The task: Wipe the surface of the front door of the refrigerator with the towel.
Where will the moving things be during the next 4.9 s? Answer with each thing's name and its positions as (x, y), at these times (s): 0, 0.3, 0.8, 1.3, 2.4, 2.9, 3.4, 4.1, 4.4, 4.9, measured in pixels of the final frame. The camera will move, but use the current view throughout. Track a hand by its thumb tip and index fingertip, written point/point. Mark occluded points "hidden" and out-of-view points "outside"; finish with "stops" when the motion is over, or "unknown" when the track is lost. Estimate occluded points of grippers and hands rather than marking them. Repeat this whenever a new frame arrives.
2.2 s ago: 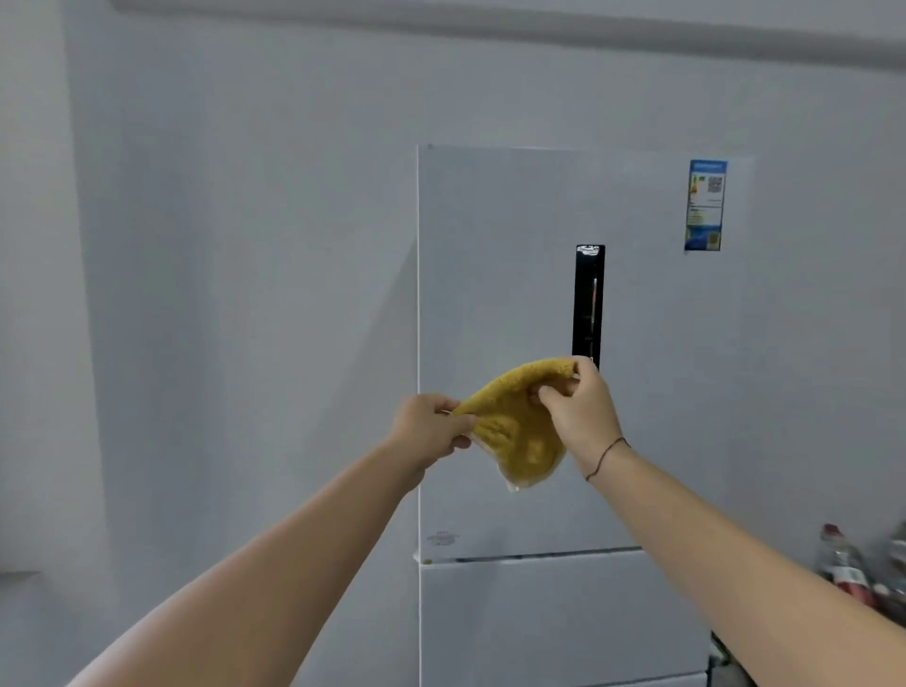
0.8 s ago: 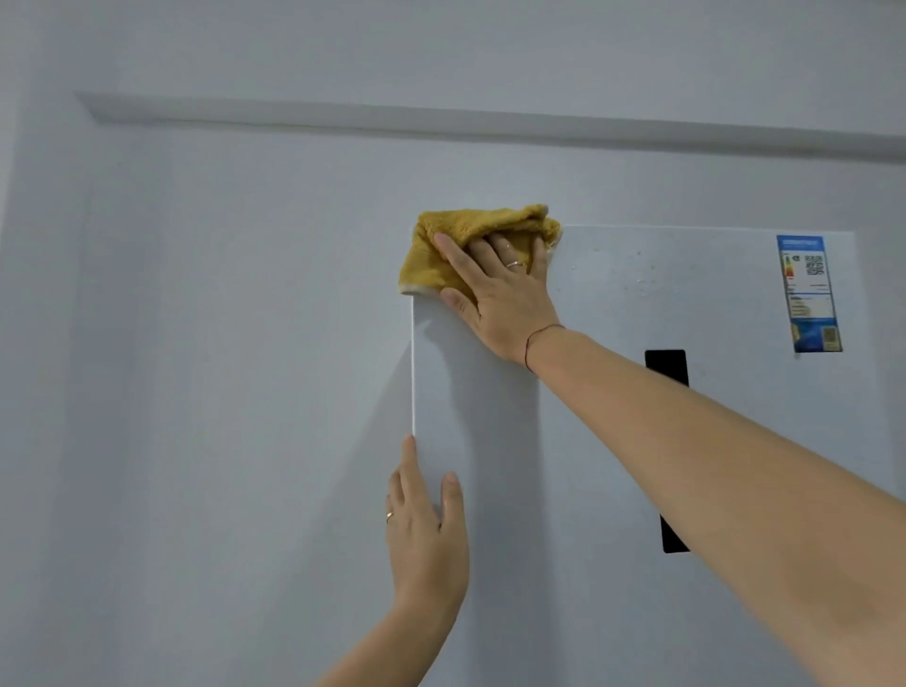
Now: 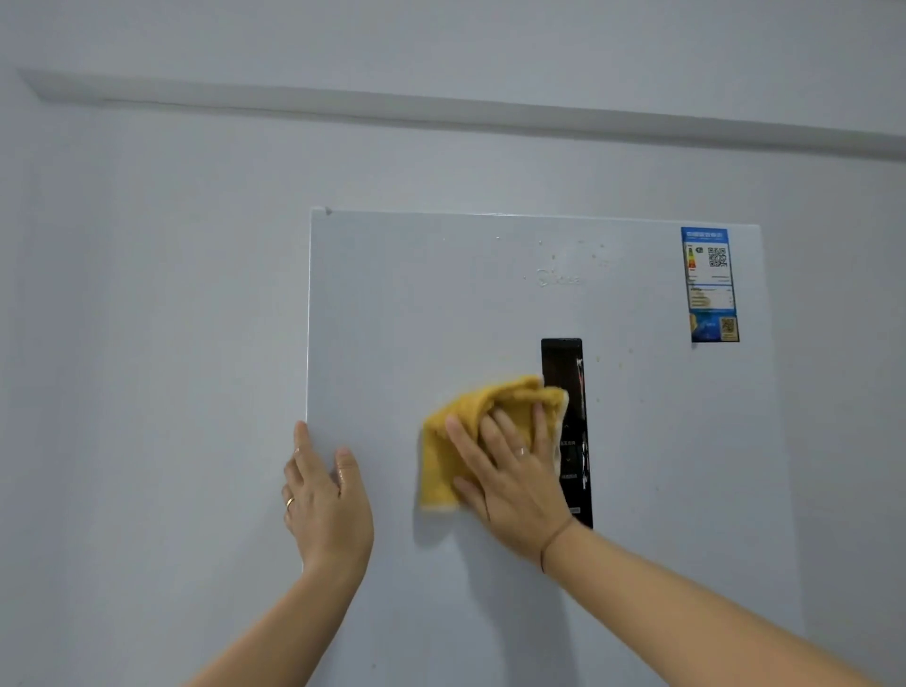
yellow towel: (484, 432) (484, 271) (588, 247) (748, 278) (403, 391) (358, 500) (399, 634) (560, 327) (564, 470) (618, 628)
left hand: (337, 449)/(299, 419) (344, 449)/(297, 419) (477, 448)/(447, 386) (482, 453)/(450, 388) (323, 510)/(264, 447) (287, 566)/(275, 497) (325, 617)/(324, 535) (427, 605)/(419, 530) (460, 623)/(454, 548) (498, 649)/(493, 568)
right hand: (455, 468)/(452, 412) (441, 315)/(440, 264) (542, 283)/(549, 232) (700, 296)/(716, 256) (356, 432)/(362, 374) (305, 558)/(302, 497) outside/(348, 638) (523, 372)/(531, 317) (524, 518)/(528, 458) (586, 678)/(572, 617)

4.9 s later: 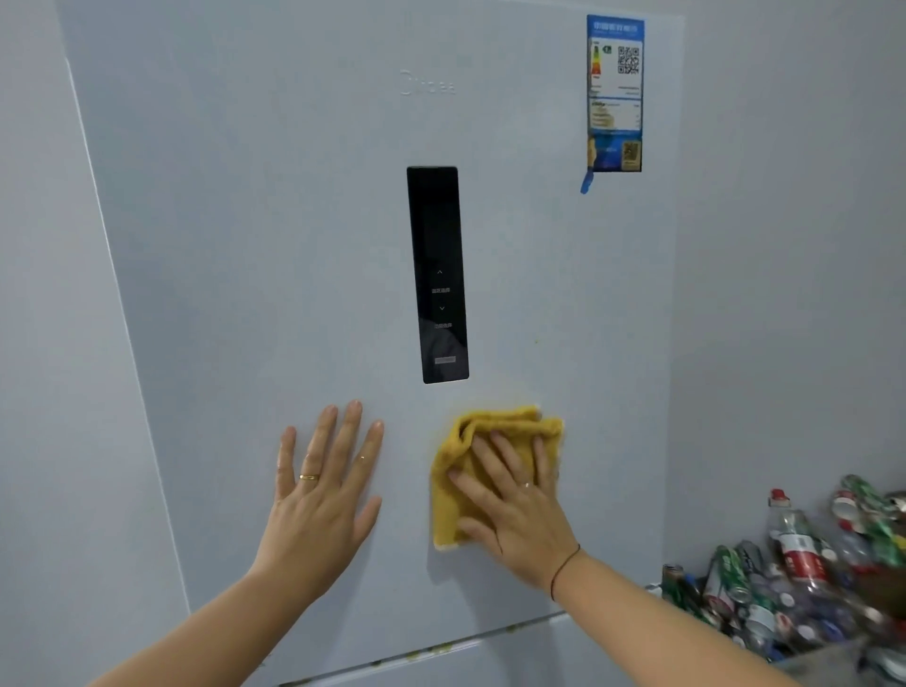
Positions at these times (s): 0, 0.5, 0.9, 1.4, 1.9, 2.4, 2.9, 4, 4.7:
yellow towel: (493, 465) (592, 189) (611, 411) (633, 414) (628, 408) (525, 501) (275, 561) (520, 623) (633, 607)
left hand: (372, 491)/(369, 423) (373, 493)/(368, 424) (378, 494)/(367, 425) (364, 496)/(356, 429) (307, 559)/(287, 492) (270, 606)/(250, 538) (161, 654)/(144, 580) (280, 670)/(232, 615) outside/(419, 665)
right hand: (459, 507)/(451, 459) (540, 222)/(557, 165) (568, 436)/(582, 386) (592, 438)/(602, 387) (585, 431)/(605, 382) (477, 530)/(492, 478) (221, 608)/(214, 552) (533, 641)/(484, 639) (636, 618)/(607, 600)

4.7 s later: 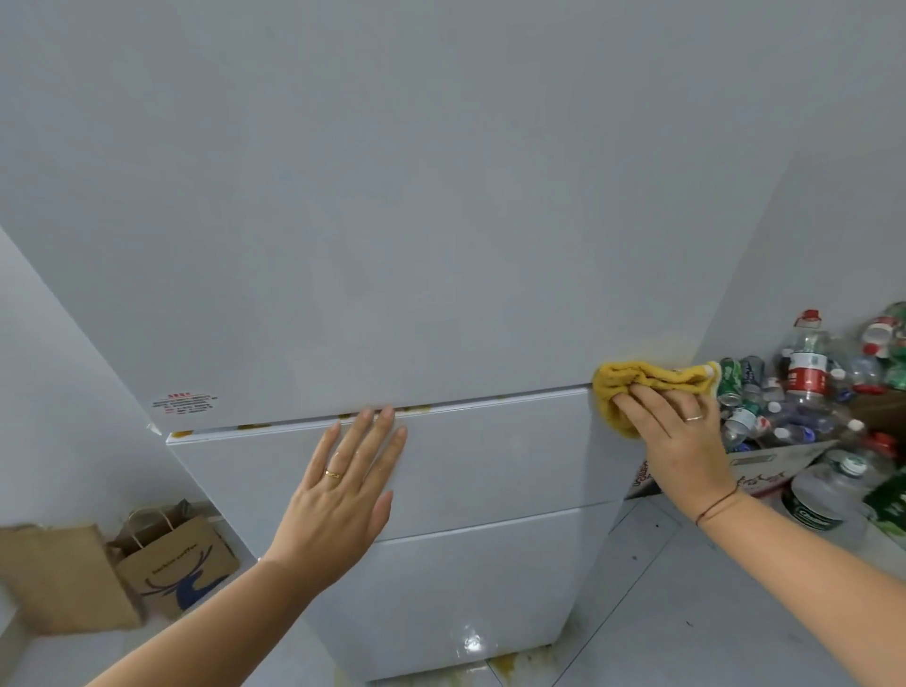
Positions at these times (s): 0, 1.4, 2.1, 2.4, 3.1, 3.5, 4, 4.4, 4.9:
yellow towel: (651, 390) (224, 441) (310, 527) (317, 518) (523, 445) (635, 444) (578, 504) (375, 523) (300, 533)
left hand: (387, 482)/(395, 422) (221, 508)/(207, 464) (208, 521)/(210, 474) (220, 505)/(202, 473) (331, 522)/(305, 486) (368, 524)/(348, 489) (347, 541)/(334, 511) (264, 567)/(231, 530) (243, 588)/(241, 537)
right hand: (651, 401)/(621, 381) (205, 474)/(172, 437) (288, 547)/(264, 529) (297, 539)/(278, 514) (481, 456)/(510, 411) (602, 456)/(648, 414) (552, 503)/(596, 479) (339, 535)/(359, 505) (263, 556)/(263, 531)

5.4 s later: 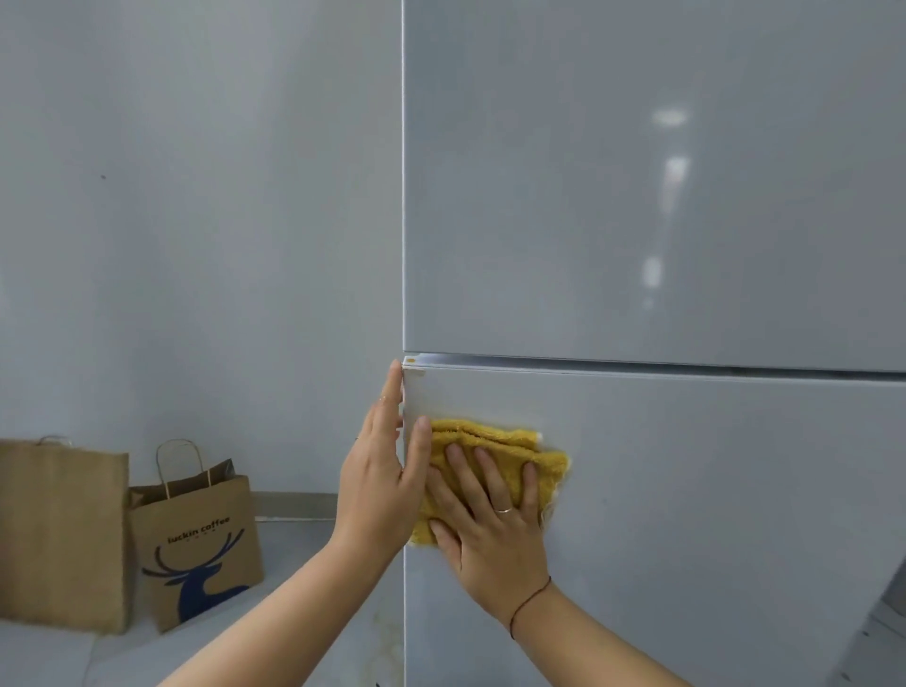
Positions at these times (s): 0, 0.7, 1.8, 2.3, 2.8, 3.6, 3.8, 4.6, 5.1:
yellow towel: (486, 472) (532, 435) (884, 435) (890, 521) (753, 540) (473, 600) (468, 636) (574, 623) outside
left hand: (430, 417)/(402, 356) (461, 452)/(407, 397) (609, 489)/(613, 428) (636, 511)/(644, 454) (573, 529)/(577, 475) (456, 588)/(437, 527) (461, 608)/(453, 549) (508, 642)/(507, 587) outside/(551, 634)
right hand: (435, 507)/(434, 454) (481, 465)/(484, 411) (812, 447)/(875, 398) (843, 517)/outside (704, 541)/(760, 508) (428, 620)/(422, 584) (446, 659)/(420, 623) (526, 640)/(530, 604) outside

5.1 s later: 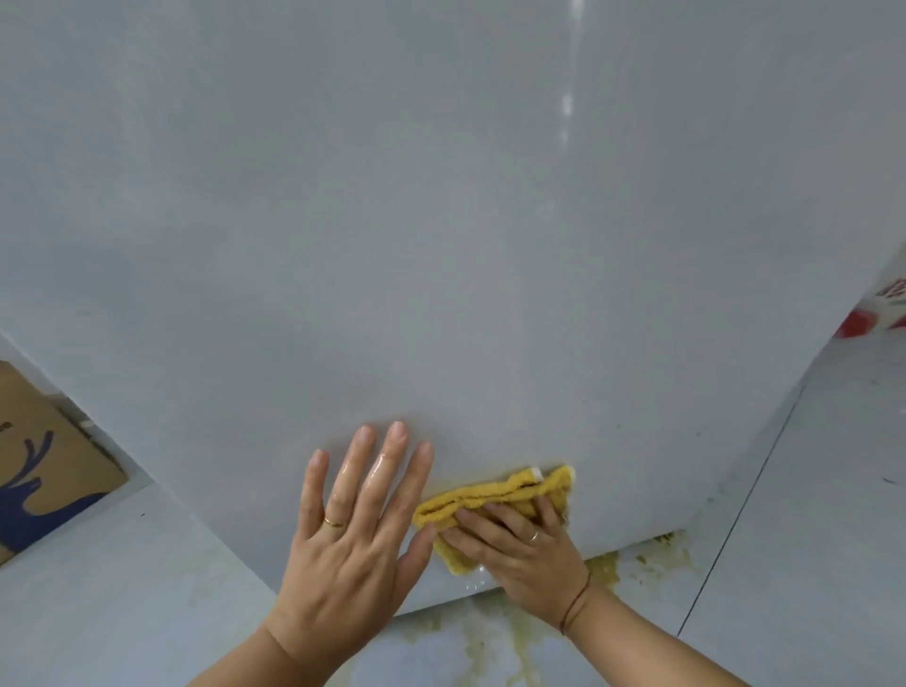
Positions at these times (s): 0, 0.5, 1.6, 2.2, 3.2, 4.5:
yellow towel: (495, 510) (622, 327) (683, 421) (749, 397) (654, 520) (383, 578)
left hand: (431, 505)/(421, 434) (471, 472)/(473, 400) (529, 472)/(555, 409) (548, 464)/(580, 401) (469, 540)/(494, 477) (309, 597)/(319, 535)
right hand: (485, 525)/(446, 505) (547, 362)/(573, 286) (631, 438)/(672, 388) (715, 406)/(781, 374) (668, 509)/(698, 508) (364, 632)/(322, 598)

